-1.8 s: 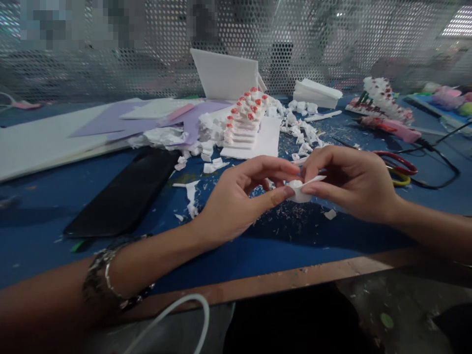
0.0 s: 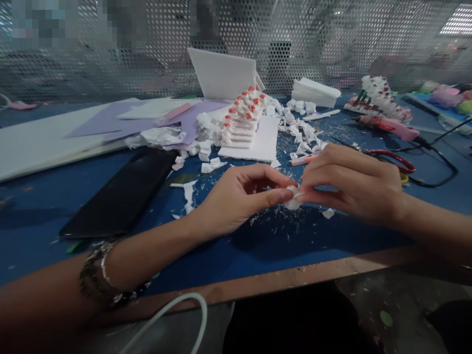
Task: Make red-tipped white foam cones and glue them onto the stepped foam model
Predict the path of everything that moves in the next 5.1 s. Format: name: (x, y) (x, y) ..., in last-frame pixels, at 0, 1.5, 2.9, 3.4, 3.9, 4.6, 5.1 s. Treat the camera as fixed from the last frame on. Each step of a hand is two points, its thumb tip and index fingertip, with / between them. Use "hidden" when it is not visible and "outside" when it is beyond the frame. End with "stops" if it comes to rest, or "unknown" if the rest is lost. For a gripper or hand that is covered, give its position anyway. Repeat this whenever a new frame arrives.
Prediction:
small white foam cone: (293, 198) (292, 188) (290, 184) (287, 188) (286, 190) (272, 173) (281, 178)
pink hot glue gun: (389, 127) (389, 127) (389, 127) (389, 127) (389, 127) (393, 101) (328, 122)
left hand: (294, 193)/(293, 191) (285, 196)/(301, 179) (295, 194)/(299, 179) (288, 194)/(292, 186) (288, 195)/(288, 188) (266, 178)/(272, 170) (271, 182)/(277, 176)
right hand: (301, 196)/(302, 196) (298, 196)/(306, 193) (294, 188)/(302, 188) (297, 181)/(298, 184) (391, 89)/(389, 92) (397, 117)/(403, 119) (335, 160)/(341, 132)

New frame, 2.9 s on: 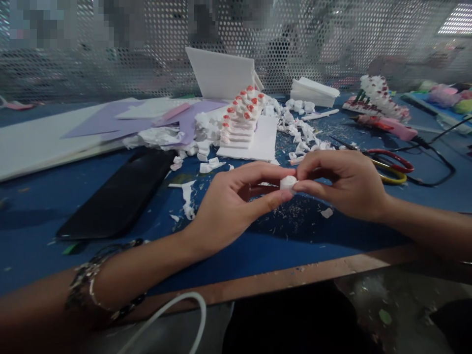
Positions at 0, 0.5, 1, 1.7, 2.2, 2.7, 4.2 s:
small white foam cone: (288, 184) (285, 188) (285, 190) (271, 173) (279, 178) (277, 177) (275, 173)
pink hot glue gun: (388, 126) (388, 126) (388, 126) (392, 100) (326, 122) (322, 126) (323, 132)
left hand: (293, 194)/(298, 179) (286, 194)/(290, 185) (286, 195)/(287, 188) (265, 178)/(271, 170) (269, 182)/(276, 176) (268, 184)/(274, 179) (265, 178)/(273, 174)
right hand: (293, 188)/(300, 188) (295, 181)/(297, 184) (389, 89)/(387, 92) (395, 117)/(401, 119) (334, 160)/(339, 131) stops

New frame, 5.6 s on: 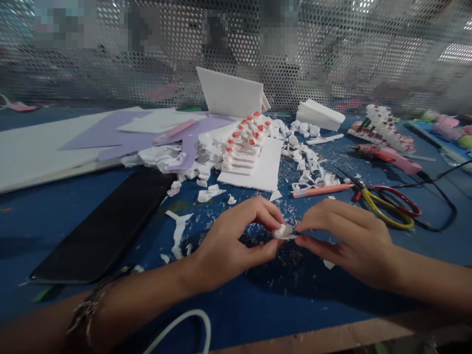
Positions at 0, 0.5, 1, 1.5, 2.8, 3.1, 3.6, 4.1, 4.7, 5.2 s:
small white foam cone: (283, 232) (288, 236) (289, 239) (291, 238) (296, 257) (295, 249) (297, 237) (297, 239) (302, 252) (299, 250)
left hand: (275, 237)/(275, 235) (279, 241)/(281, 239) (279, 241)/(288, 239) (284, 242)/(283, 214) (292, 259)/(292, 213) (292, 249)/(292, 206) (304, 233)/(305, 258) (301, 241)/(298, 277) (310, 255)/(304, 288) (310, 251)/(294, 280)
right hand: (303, 238)/(301, 235) (305, 237)/(302, 240) (300, 238)/(302, 240) (301, 249)/(293, 233) (301, 257)/(283, 258) (298, 242)/(284, 245) (302, 235)/(290, 229) (301, 237)/(281, 225) (304, 252)/(275, 245) (311, 261)/(286, 245)

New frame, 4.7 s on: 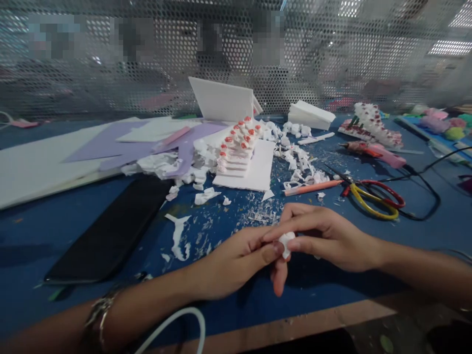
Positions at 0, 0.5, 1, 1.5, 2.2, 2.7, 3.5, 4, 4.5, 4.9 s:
small white foam cone: (286, 243) (283, 242) (280, 233) (281, 235) (293, 229) (282, 232) (266, 201) (264, 200) (267, 202) (277, 210)
red and yellow scissors: (364, 195) (364, 195) (364, 195) (364, 195) (364, 195) (364, 195) (362, 195) (363, 181) (334, 229) (323, 238)
left hand: (292, 245)/(289, 275) (292, 242)/(280, 269) (285, 231)/(278, 257) (285, 236)/(287, 249) (301, 271)/(283, 226) (293, 237)/(284, 252) (268, 205)/(275, 216) (266, 202)/(274, 217) (268, 206)/(276, 222) (278, 212)/(279, 232)
right hand: (287, 243)/(261, 238) (293, 250)/(272, 238) (303, 216)/(315, 232) (299, 227)/(298, 216) (302, 231)/(296, 234) (300, 239)/(288, 233) (373, 195)/(381, 196) (351, 185)/(357, 188) (316, 255)/(323, 214) (306, 270)/(312, 220)

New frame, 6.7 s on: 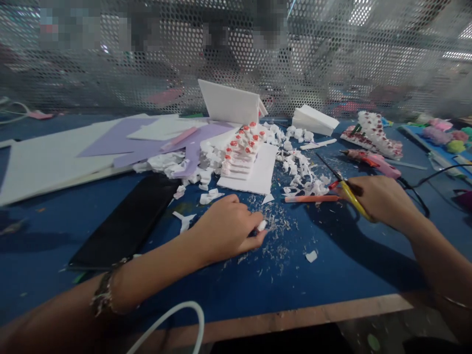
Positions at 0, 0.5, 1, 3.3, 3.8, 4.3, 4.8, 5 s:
small white foam cone: (261, 226) (262, 232) (262, 232) (266, 241) stops
red and yellow scissors: (348, 192) (352, 200) (360, 202) (351, 203) stops
orange-red marker pen: (313, 199) (313, 199) (313, 199) (313, 199) (313, 199) (313, 202) (365, 205) (343, 204)
left hand: (268, 235)/(249, 238) (188, 221)/(181, 185) (165, 198)/(157, 178) (270, 250)/(267, 244) (270, 259)/(273, 239) (266, 256)/(273, 237) (263, 248)/(269, 241) (264, 249)/(267, 245)
right hand: (342, 191)/(357, 201) (346, 194)/(363, 203) (352, 193)/(372, 200) unknown

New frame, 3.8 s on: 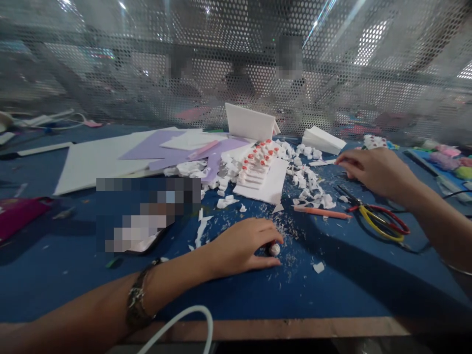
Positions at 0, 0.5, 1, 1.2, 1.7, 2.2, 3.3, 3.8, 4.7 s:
orange-red marker pen: (322, 212) (320, 215) (372, 215) (354, 211) (318, 220) (319, 220) (319, 218) (320, 221) (322, 222)
left hand: (279, 265)/(282, 246) (275, 262)/(282, 244) (273, 253)/(278, 248) (274, 254)/(276, 251) (273, 253)/(271, 253) (273, 252)/(272, 254) (272, 255)/(268, 253) (273, 254)/(268, 253) (270, 252)/(271, 254)
right hand: (344, 164)/(340, 167) (328, 217)/(329, 218) (332, 202)/(330, 200) (312, 217)/(304, 215) (278, 242)/(290, 238) (278, 243)/(290, 238) (277, 243)/(290, 240) (277, 242)/(288, 239) (277, 245)/(290, 243)

